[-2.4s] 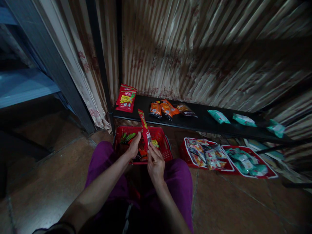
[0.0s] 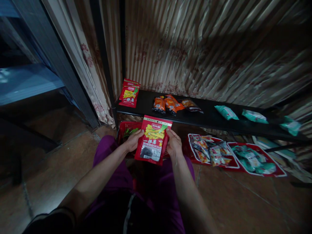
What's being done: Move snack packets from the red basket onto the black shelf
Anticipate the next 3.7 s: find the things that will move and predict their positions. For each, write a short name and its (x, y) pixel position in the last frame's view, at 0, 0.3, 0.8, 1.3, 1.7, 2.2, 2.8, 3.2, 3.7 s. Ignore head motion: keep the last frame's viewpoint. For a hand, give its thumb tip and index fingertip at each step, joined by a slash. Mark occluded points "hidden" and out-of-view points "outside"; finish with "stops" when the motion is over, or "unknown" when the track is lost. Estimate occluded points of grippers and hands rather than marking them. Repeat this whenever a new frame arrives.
red snack packet with yellow sticks picture: (154, 140) (150, 135) (148, 133) (149, 133) (155, 130) (154, 131) (157, 131) (160, 132) (156, 136)
left hand: (145, 131)/(147, 130) (141, 126)/(144, 126) (139, 123)/(142, 122) (141, 125)/(144, 125) (146, 146)/(148, 134) (147, 150)/(149, 134) (152, 153)/(154, 138) (154, 158)/(158, 143) (143, 139)/(142, 137)
right hand: (166, 129)/(166, 129) (162, 139)/(163, 138) (158, 153)/(159, 150) (161, 153)/(163, 152) (162, 150)/(165, 150) unknown

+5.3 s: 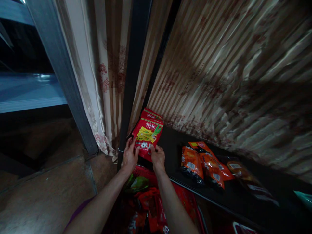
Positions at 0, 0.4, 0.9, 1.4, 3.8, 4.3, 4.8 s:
red snack packet with yellow sticks picture: hidden hidden hidden hidden (166, 226) outside outside
left hand: (137, 146)/(136, 138) (139, 148)/(139, 140) (142, 149)/(141, 138) (142, 149)/(141, 138) (163, 215)/(157, 210) (165, 230)/(158, 223) outside
right hand: (152, 145)/(151, 145) (153, 144)/(156, 140) (153, 142)/(156, 137) (151, 143)/(153, 137) unknown

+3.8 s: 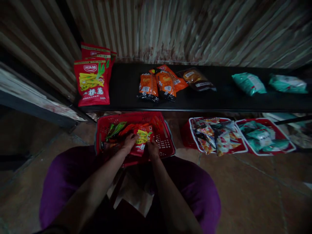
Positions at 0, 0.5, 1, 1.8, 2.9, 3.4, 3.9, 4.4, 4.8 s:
red snack packet with yellow sticks picture: (141, 140) (130, 148) (131, 155) (129, 133) (131, 131) (135, 130) (130, 137) (138, 143) (134, 136)
left hand: (137, 135)/(135, 135) (126, 140)/(126, 139) (129, 151)/(130, 148) (123, 127)/(127, 127) (123, 122)/(127, 122) (127, 131)/(130, 130) (121, 134)/(126, 131) (129, 154)/(131, 145) (128, 146)/(129, 138)

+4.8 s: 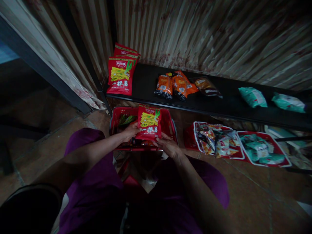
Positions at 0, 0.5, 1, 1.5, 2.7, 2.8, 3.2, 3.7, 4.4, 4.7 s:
red snack packet with yellow sticks picture: (149, 124) (149, 123) (152, 125) (151, 124) (152, 132) (152, 131) (149, 130) (152, 131) (144, 127) (147, 123)
left hand: (145, 130)/(144, 125) (143, 136)/(145, 124) (146, 138)/(146, 124) (147, 134)/(147, 123) (147, 133)/(149, 134) (147, 130)/(149, 132) (146, 121)/(148, 124) (145, 118)/(147, 122) (134, 111)/(137, 116) (138, 110)/(141, 114)
right hand: (156, 139)/(158, 133) (156, 139)/(157, 132) (159, 134)/(159, 127) (155, 131)/(156, 125) (165, 121)/(165, 123) (165, 120)/(164, 123) (161, 120)/(161, 122) (164, 118)/(163, 121) (155, 138)/(152, 135) (156, 136)/(155, 134)

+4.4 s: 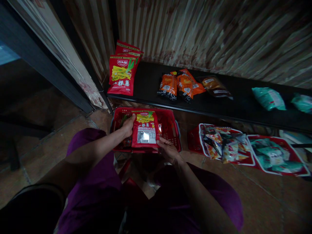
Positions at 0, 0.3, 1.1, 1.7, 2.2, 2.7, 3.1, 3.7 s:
red snack packet with yellow sticks picture: (145, 129) (148, 126) (152, 131) (152, 129) (149, 125) (149, 128) (148, 129) (142, 131)
left hand: (136, 112)/(139, 117) (139, 111)/(143, 115) (146, 126)/(146, 126) (146, 129)/(147, 127) (147, 129)/(148, 125) (150, 135)/(153, 131) (140, 125)/(143, 121) (137, 113)/(136, 116)
right hand: (156, 142)/(154, 138) (158, 140)/(157, 138) (161, 132)/(160, 132) (161, 130)/(161, 131) (152, 128)/(155, 123) (152, 125)/(145, 126) (152, 132)/(149, 129) (148, 131)/(145, 130)

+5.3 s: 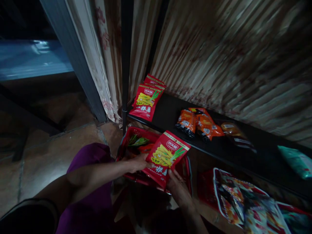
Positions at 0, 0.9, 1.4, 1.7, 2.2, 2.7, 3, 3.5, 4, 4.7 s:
red snack packet with yellow sticks picture: (164, 159) (153, 102) (147, 99) (147, 99) (147, 104) (147, 104) (149, 101) stops
right hand: (168, 170)/(168, 167) (155, 110)/(155, 110) (149, 107)/(149, 107) (150, 108)/(150, 109) (162, 96)/(162, 96) (156, 99)/(157, 96) (158, 96)/(160, 94) (163, 91)/(163, 91) (167, 86)/(168, 85) (145, 89)/(149, 85)

